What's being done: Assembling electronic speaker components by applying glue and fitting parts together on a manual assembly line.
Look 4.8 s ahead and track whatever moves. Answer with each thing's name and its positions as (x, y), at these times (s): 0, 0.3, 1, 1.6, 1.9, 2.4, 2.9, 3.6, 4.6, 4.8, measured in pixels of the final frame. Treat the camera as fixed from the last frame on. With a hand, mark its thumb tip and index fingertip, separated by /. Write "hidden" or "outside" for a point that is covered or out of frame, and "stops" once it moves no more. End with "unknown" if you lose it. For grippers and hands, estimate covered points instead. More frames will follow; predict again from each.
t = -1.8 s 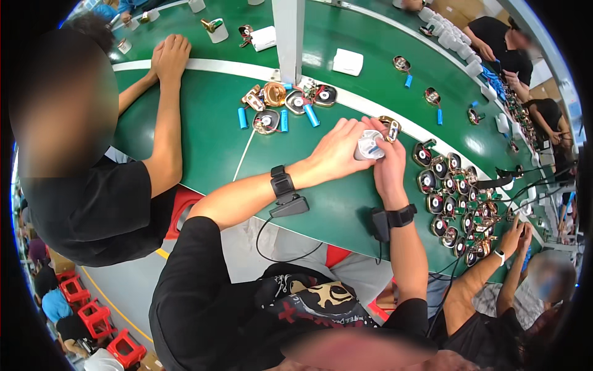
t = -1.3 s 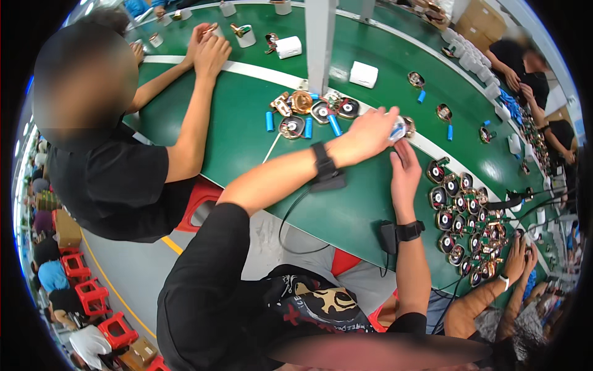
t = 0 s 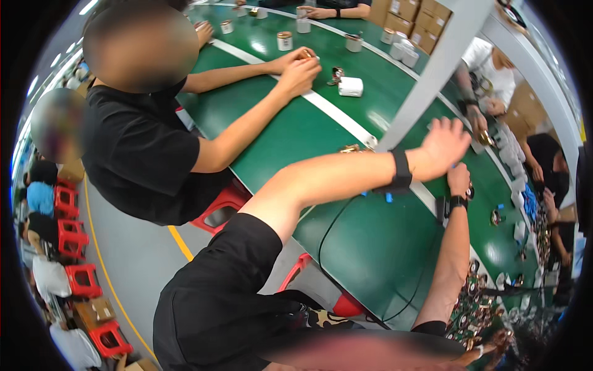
white plastic speaker housing: hidden (424, 222) (423, 222) (424, 217) (427, 220) (426, 224) (424, 224) (428, 223) (427, 149) (422, 142)
gold speaker assembly with blue battery: hidden hidden (466, 226) (468, 240) (467, 239) (468, 236) (453, 221) (453, 215) (456, 147) (451, 142)
left hand: (448, 151)/(457, 138) (415, 222)/(438, 204) (415, 244)/(430, 219) (418, 235)/(429, 204) (417, 237)/(427, 205) (416, 239)/(431, 210) (418, 238)/(430, 213) (418, 240)/(430, 212) (425, 140)/(437, 123) (449, 160)/(469, 139)
right hand: (447, 163)/(455, 167) (464, 164)/(458, 162) (444, 224)/(445, 217) (434, 229)/(440, 226) (434, 230)/(444, 228) (434, 231)/(445, 228) (424, 229)/(429, 227) (432, 227)/(437, 217) (425, 220)/(424, 220) (422, 221)/(421, 221)

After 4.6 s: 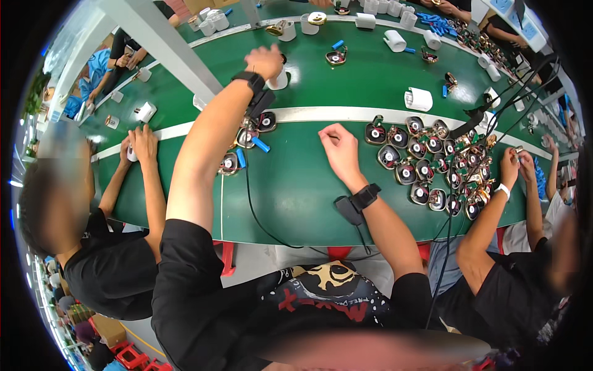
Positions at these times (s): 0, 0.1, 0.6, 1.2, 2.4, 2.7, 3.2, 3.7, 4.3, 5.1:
white plastic speaker housing: (277, 80) (268, 80) (232, 83) stops
gold speaker assembly with blue battery: (282, 59) (272, 62) (236, 73) (236, 73) (236, 73) (236, 73) (236, 73) (236, 73) (236, 73) hidden
gold speaker assembly with blue battery: (335, 57) (335, 57) (329, 67) (316, 113) (325, 136) (345, 129) (354, 120) (349, 124) stops
white plastic speaker housing: (418, 98) (418, 98) (418, 98) (418, 98) (364, 75) (300, 116) (325, 136) stops
left hand: (272, 75)/(271, 52) (307, 67)/(309, 34) (321, 74)/(321, 69) (304, 112)/(300, 99) (363, 89)/(358, 63) (310, 123)/(302, 97) (331, 155)/(333, 123) (328, 155)/(335, 120) stops
right hand: (323, 134)/(323, 135) (321, 138)/(321, 138) (320, 135)/(320, 136) (333, 123)/(335, 114) (313, 137)/(304, 132) (331, 121)/(324, 113) (346, 117)/(345, 108) (341, 123)/(336, 112) (338, 126)/(333, 116) (337, 128)/(331, 118)

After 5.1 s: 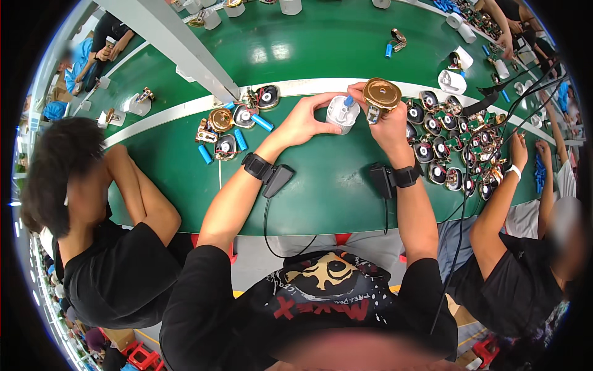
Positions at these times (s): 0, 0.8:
gold speaker assembly with blue battery: (381, 96) (360, 91)

